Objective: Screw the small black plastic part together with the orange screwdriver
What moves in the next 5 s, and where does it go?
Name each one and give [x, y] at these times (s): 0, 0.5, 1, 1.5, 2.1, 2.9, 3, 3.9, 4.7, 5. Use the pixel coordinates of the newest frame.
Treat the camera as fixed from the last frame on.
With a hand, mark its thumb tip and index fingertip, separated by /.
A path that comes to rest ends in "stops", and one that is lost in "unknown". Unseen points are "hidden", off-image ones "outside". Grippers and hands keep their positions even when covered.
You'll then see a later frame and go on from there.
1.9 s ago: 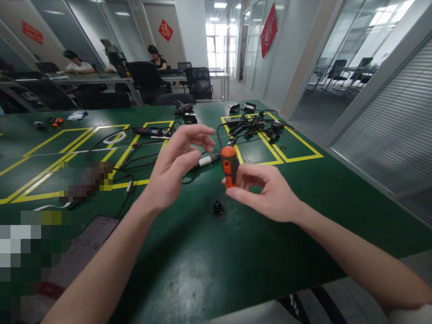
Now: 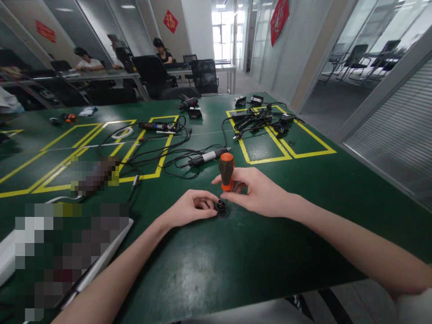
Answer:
orange and black screwdriver: [227, 176] [225, 189] [223, 183] [227, 180] [230, 181] [223, 179] [221, 177] [225, 179] [226, 178] [227, 182]
left hand: [219, 217]/[220, 206] [219, 216]/[219, 208] [221, 217]/[219, 208] [222, 220]/[224, 201] [225, 216]/[224, 206] [226, 216]/[224, 204] [225, 216]/[224, 206] [219, 214]/[221, 200] [225, 223]/[227, 206] [222, 215]/[227, 203]
right hand: [223, 197]/[213, 188] [223, 206]/[212, 185] [219, 206]/[219, 197] [225, 200]/[216, 191] [221, 197]/[219, 197] [216, 198]/[217, 190] [216, 197]/[214, 190] [223, 198]/[212, 187] [226, 198]/[213, 190] [221, 202]/[220, 198]

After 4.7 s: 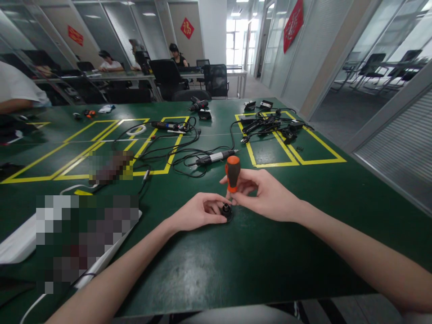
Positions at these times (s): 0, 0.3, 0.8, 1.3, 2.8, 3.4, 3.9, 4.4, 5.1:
orange and black screwdriver: [233, 177] [234, 182] [238, 184] [239, 178] [245, 182] [245, 183] [241, 178] [245, 179] [247, 181]
left hand: [229, 222]/[232, 206] [226, 214]/[231, 203] [234, 218]/[227, 206] [229, 214]/[228, 203] [228, 216]/[227, 200] [225, 210]/[228, 202] [232, 215]/[229, 202] [233, 217]/[230, 198] [223, 212]/[227, 188]
right hand: [231, 197]/[220, 188] [227, 200]/[226, 196] [230, 201]/[225, 193] [227, 195]/[225, 192] [233, 195]/[228, 190] [233, 197]/[226, 192] [233, 195]/[226, 192] [231, 193]/[226, 189] [233, 196]/[228, 192]

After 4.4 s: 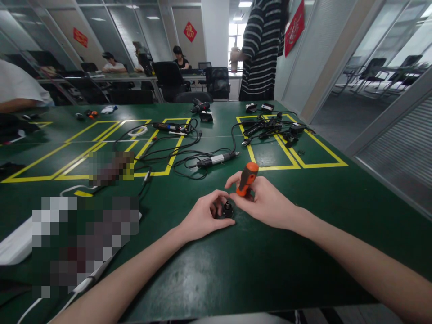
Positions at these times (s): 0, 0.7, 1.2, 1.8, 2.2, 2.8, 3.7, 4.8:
left hand: [234, 221]/[231, 201] [223, 215]/[228, 191] [231, 219]/[227, 208] [229, 218]/[227, 208] [230, 217]/[226, 210] [228, 219]/[229, 198] [232, 223]/[228, 207] [230, 221]/[231, 203]

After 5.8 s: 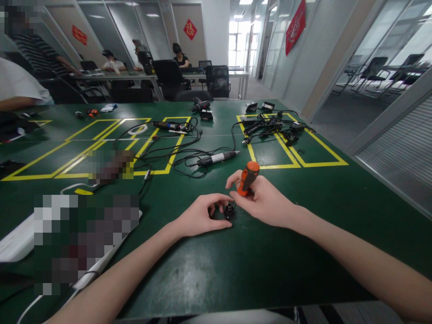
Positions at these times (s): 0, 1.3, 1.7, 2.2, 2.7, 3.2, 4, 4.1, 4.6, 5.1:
orange and black screwdriver: [247, 181] [245, 182] [245, 185] [241, 181] [240, 190] [248, 186] [248, 187] [247, 185] [248, 186] [250, 193]
left hand: [231, 225]/[231, 206] [236, 220]/[220, 219] [233, 218]/[223, 218] [233, 220]/[231, 206] [235, 217]/[232, 208] [237, 221]/[230, 212] [227, 219]/[230, 209] [227, 219]/[231, 209] [227, 223]/[232, 208] [234, 224]/[230, 213]
right hand: [234, 196]/[228, 192] [234, 198]/[229, 196] [235, 200]/[229, 196] [233, 201]/[233, 196] [233, 208]/[235, 198] [237, 203]/[238, 203] [238, 201]/[239, 204] [239, 200]/[237, 204] [239, 202]/[239, 201] [236, 208]/[240, 209]

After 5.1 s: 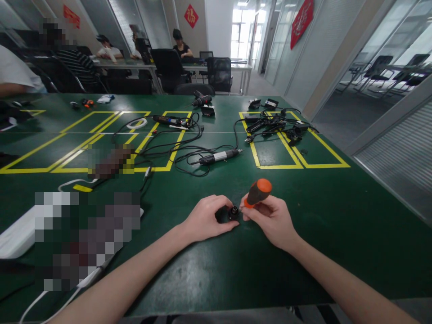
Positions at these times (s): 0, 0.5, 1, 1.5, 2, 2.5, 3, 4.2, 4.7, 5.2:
orange and black screwdriver: [255, 195] [257, 198] [255, 199] [255, 189] [259, 186] [281, 181] [280, 177] [251, 183] [252, 185] [269, 178]
left hand: [236, 224]/[233, 213] [235, 220]/[236, 211] [238, 220]/[234, 210] [237, 219]/[236, 210] [237, 220]/[237, 207] [237, 220]/[237, 206] [235, 222]/[242, 208] [236, 223]/[241, 209] [239, 225]/[239, 211] [240, 224]/[237, 210]
right hand: [241, 210]/[245, 210] [241, 212]/[244, 208] [243, 209]/[244, 202] [243, 207]/[243, 204] [246, 203]/[241, 206] [259, 192]/[254, 194] [260, 191]/[255, 193] [240, 199]/[243, 203] [239, 198]/[248, 206] [249, 197]/[246, 198]

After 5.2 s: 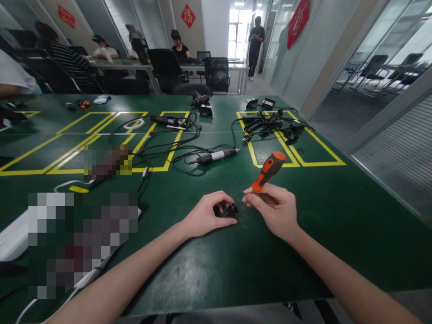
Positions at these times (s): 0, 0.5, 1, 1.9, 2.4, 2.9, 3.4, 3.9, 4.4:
orange and black screwdriver: [265, 176] [252, 184] [250, 185] [249, 190] [249, 192] [274, 172] [255, 178] stops
small black plastic part: [230, 211] [230, 210] [231, 210] [231, 211] [231, 210] [234, 210] [238, 214] stops
left hand: [238, 223]/[235, 208] [238, 223]/[233, 208] [236, 222]/[233, 209] [231, 220]/[233, 208] [232, 220]/[235, 204] [235, 220]/[240, 204] [240, 227]/[244, 210] stops
right hand: [245, 195]/[242, 196] [240, 199]/[237, 202] [238, 202]/[234, 204] [239, 205]/[241, 204] [239, 206]/[241, 205] [253, 190]/[249, 188] [245, 192]/[238, 193] [243, 193]/[236, 194] [244, 193]/[234, 197]

